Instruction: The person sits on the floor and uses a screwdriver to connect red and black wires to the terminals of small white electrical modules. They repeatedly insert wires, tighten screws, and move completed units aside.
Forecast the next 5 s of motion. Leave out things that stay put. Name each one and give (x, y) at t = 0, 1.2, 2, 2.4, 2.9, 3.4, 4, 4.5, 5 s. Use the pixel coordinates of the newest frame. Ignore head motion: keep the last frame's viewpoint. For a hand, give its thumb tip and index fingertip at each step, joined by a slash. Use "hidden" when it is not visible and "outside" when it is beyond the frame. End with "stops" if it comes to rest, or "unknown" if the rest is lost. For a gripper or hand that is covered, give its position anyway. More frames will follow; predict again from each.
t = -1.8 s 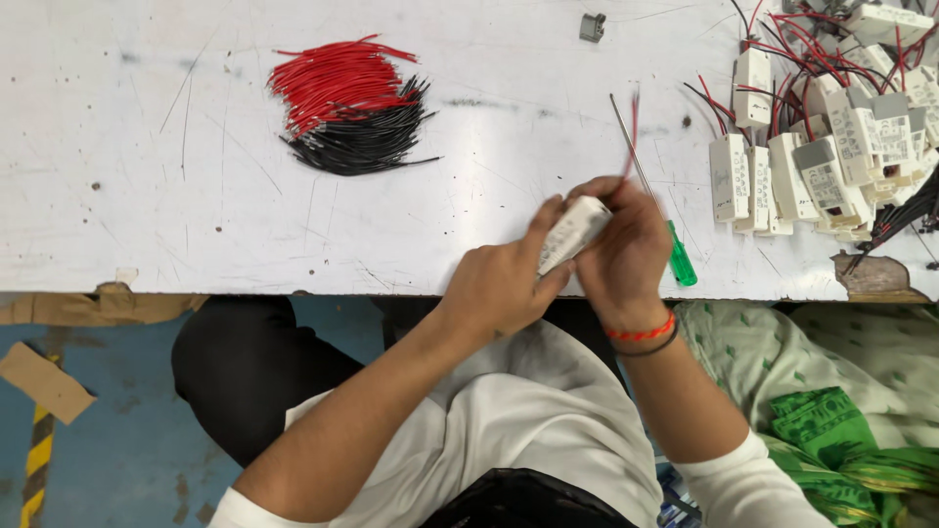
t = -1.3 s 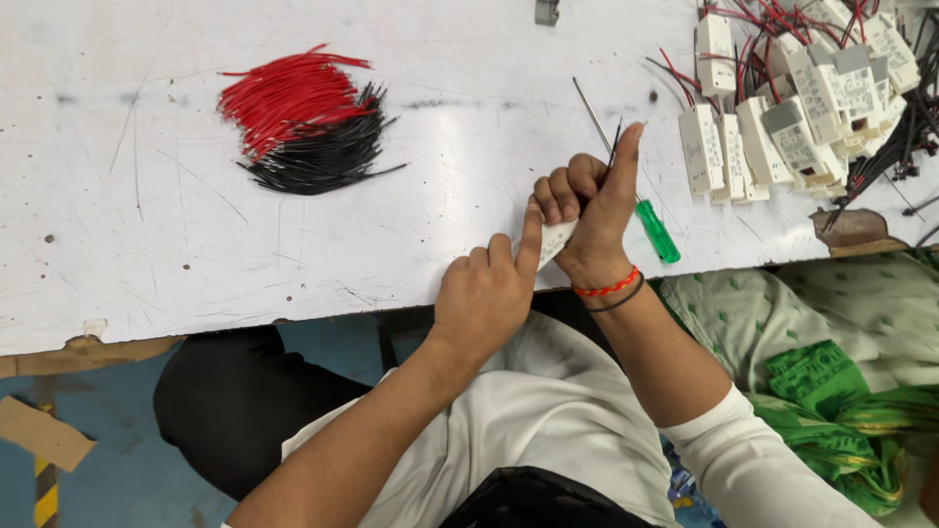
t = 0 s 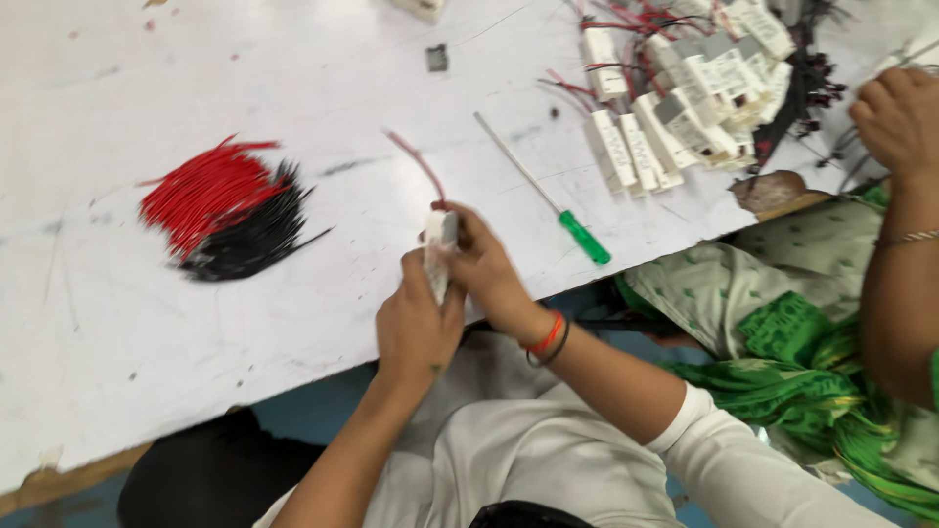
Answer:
set of four white modules: hidden hidden outside (409, 231) (400, 245) (394, 249) (410, 242) stops
green-handled screwdriver: (556, 208) (556, 208) (556, 208) (556, 208) (556, 208) (556, 208) (556, 208) (556, 208) (580, 180)
left hand: (462, 281)/(428, 253) (496, 316)/(480, 262) (488, 322)/(473, 269) (406, 278)/(339, 219) (425, 302)/(341, 204) (437, 303)/(345, 208) (347, 255)/(334, 199) (262, 248)/(248, 233) (278, 217)/(273, 219)
right hand: (449, 233)/(438, 216) outside outside (454, 257)/(406, 193) (394, 263)/(354, 182) (381, 267)/(347, 195) (500, 164)/(448, 153) (572, 243)/(587, 206) (637, 185)/(646, 176)

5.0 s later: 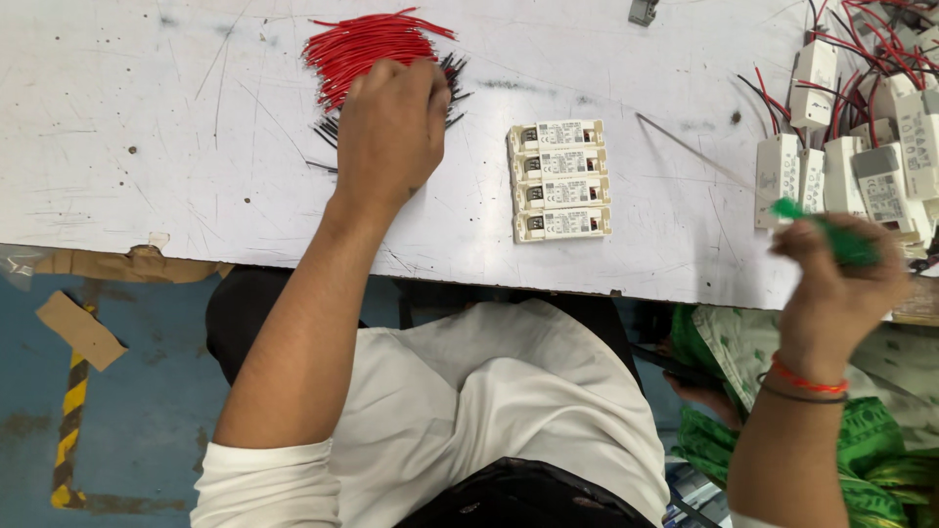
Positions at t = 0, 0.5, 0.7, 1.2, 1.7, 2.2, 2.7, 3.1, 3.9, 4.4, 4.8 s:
green-handled screwdriver: (763, 197) (769, 227) (695, 197) (658, 197) (628, 202) (632, 202) (674, 195) (669, 181) (647, 167) (629, 168) (616, 169)
short black wire: hidden (497, 217) (492, 217) (481, 213) (492, 221) (482, 230) stops
short black wire: hidden hidden hidden hidden hidden hidden hidden (453, 160) (475, 201) stops
left hand: (446, 96)/(440, 95) (519, 223)/(514, 218) (517, 224)/(511, 225) (514, 220)/(509, 223) (518, 228)/(511, 235) (488, 210)/(490, 208) (395, 157)/(396, 162) (461, 167)/(453, 163) (507, 217)/(510, 207) stops
right hand: (804, 229)/(819, 224) (849, 218)/(850, 214) (784, 183)/(811, 178) (746, 178)/(787, 171) (706, 203)/(797, 176) (706, 197)/(762, 159) (727, 186)/(776, 154) (722, 179)/(773, 149) (704, 176)/(752, 146) (693, 172)/(744, 141) (686, 173)/(732, 143)

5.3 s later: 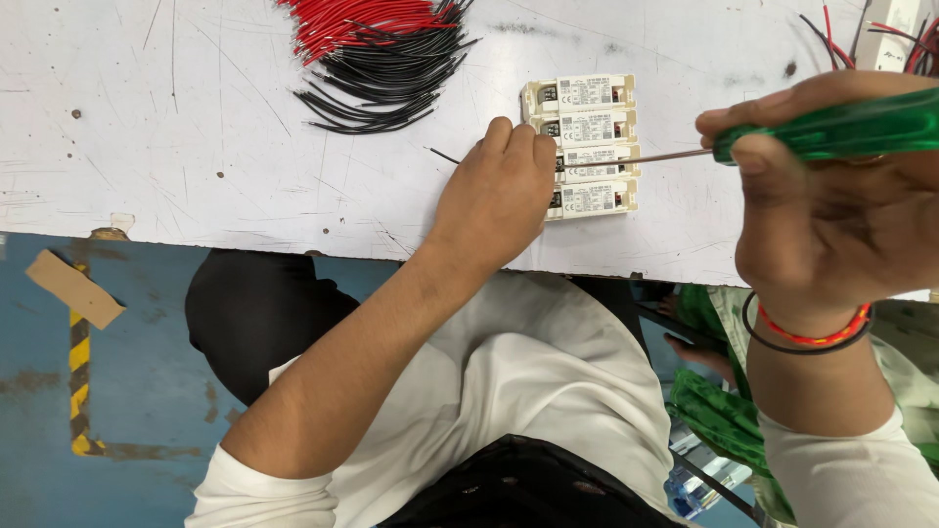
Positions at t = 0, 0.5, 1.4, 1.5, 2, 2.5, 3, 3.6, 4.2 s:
green-handled screwdriver: (709, 151) (760, 142) (794, 129) (795, 116) (772, 97) hidden hidden hidden hidden
short black wire: hidden hidden (436, 73) (498, 118) (511, 134) stops
left hand: (525, 182)/(534, 168) (446, 102)/(459, 91) (449, 79)/(444, 77) (507, 112)/(501, 105) (518, 145)/(508, 138) (512, 144)/(509, 138) (514, 150)/(515, 142) (399, 108)/(402, 104) (450, 25)/(465, 12)
right hand: (748, 141)/(822, 109) (833, 121)/(828, 106) (891, 121)/(842, 128) (888, 116)/(851, 102) (856, 93)/(833, 63) unknown

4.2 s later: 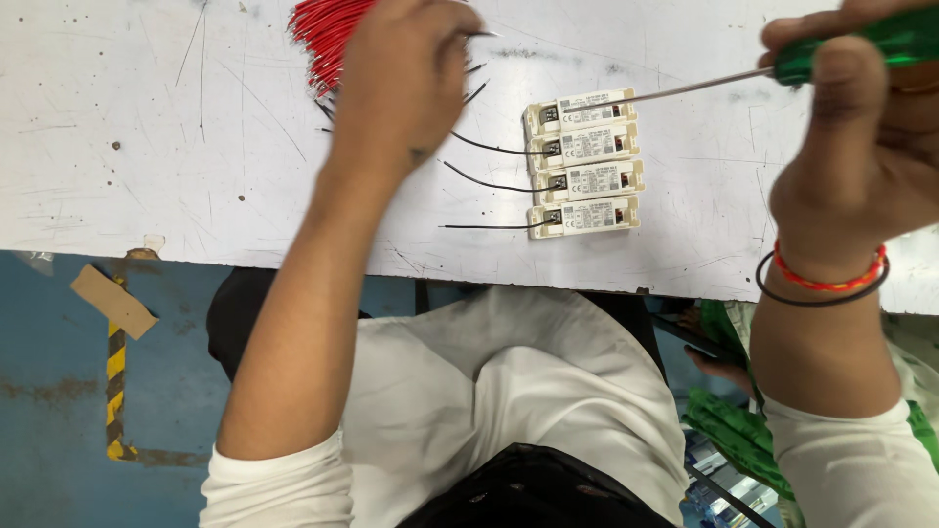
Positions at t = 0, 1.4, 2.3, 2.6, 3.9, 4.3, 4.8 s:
short black wire: (455, 37) (518, 128) (508, 132) stops
short red wire: hidden hidden outside (510, 80) (517, 98) stops
left hand: (457, 41)/(471, 28) (523, 92)/(515, 94) (427, 10)/outside (529, 86)/(529, 84) (533, 103)/(531, 107) (535, 114)/(542, 112) (430, 36)/(424, 19)

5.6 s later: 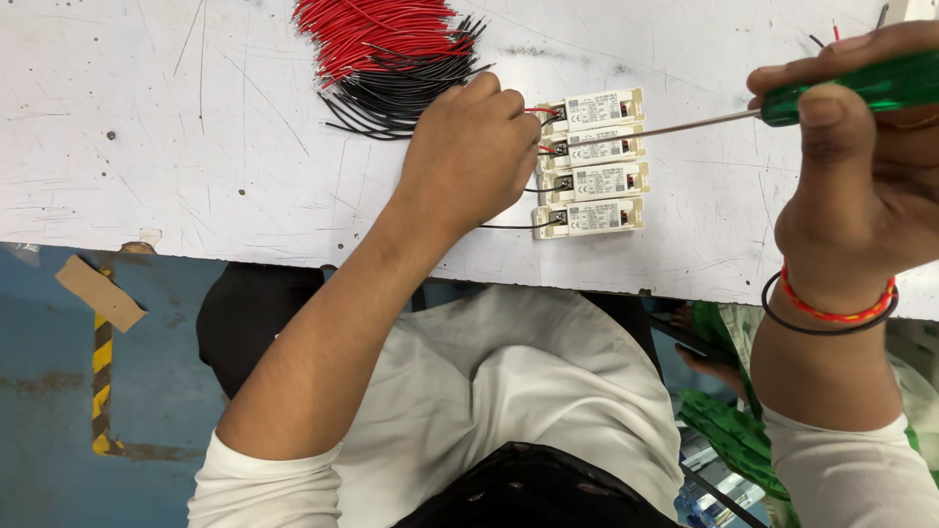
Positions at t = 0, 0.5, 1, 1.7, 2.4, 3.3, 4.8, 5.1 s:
green-handled screwdriver: hidden hidden hidden hidden hidden hidden (757, 188) (736, 208)
short red wire: hidden hidden hidden hidden (498, 171) (507, 173) (532, 153) (532, 153)
short red wire: hidden hidden hidden hidden hidden hidden (508, 187) (517, 205)
left hand: (532, 146)/(526, 135) (531, 143)/(527, 132) (533, 154)/(528, 150) (426, 22)/(423, 14) (533, 180)/(530, 180) (534, 184)/(541, 185) (524, 185)/(517, 180) (533, 204)/(523, 203)

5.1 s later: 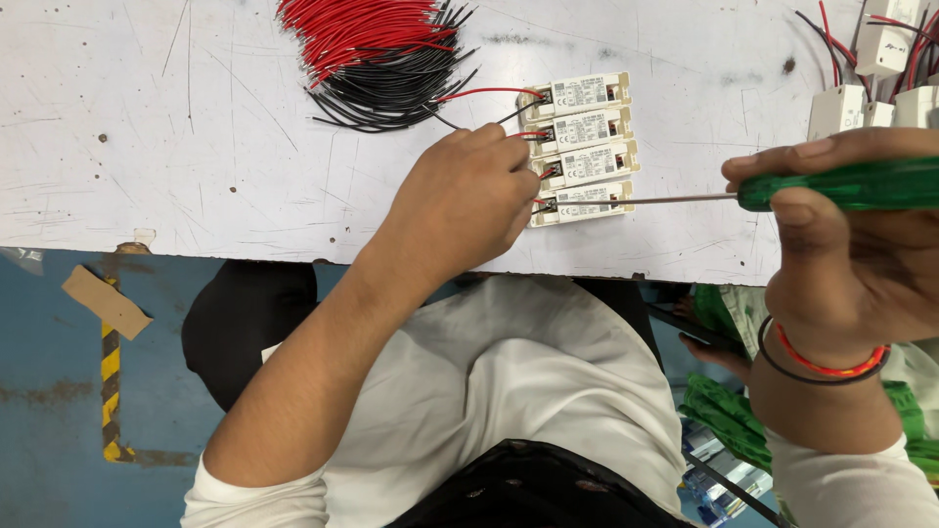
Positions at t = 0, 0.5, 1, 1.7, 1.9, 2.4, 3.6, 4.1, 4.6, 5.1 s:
green-handled screwdriver: (732, 197) (721, 197) (683, 206) (760, 174) (719, 169) (750, 163) stops
small grey plastic cap: hidden hidden hidden hidden outside outside (571, 181) (564, 187) (578, 197) (572, 194)
left hand: (526, 199)/(517, 198) (522, 198)/(521, 201) (523, 203)/(521, 204) (431, 26)/(424, 33) (530, 135)/(518, 138) (531, 190)/(530, 181) (466, 168)/(459, 152) (446, 162)/(436, 152) (540, 203)/(527, 190) (541, 206)/(525, 193)
right hand: (799, 176)/(793, 179) (771, 179)/(784, 174) (717, 206)/(899, 146) (760, 205)/(796, 215) (728, 194)/(757, 183) outside (574, 209)/(576, 165) (573, 212)/(571, 189) (591, 227)/(592, 204) (584, 230)/(585, 210)

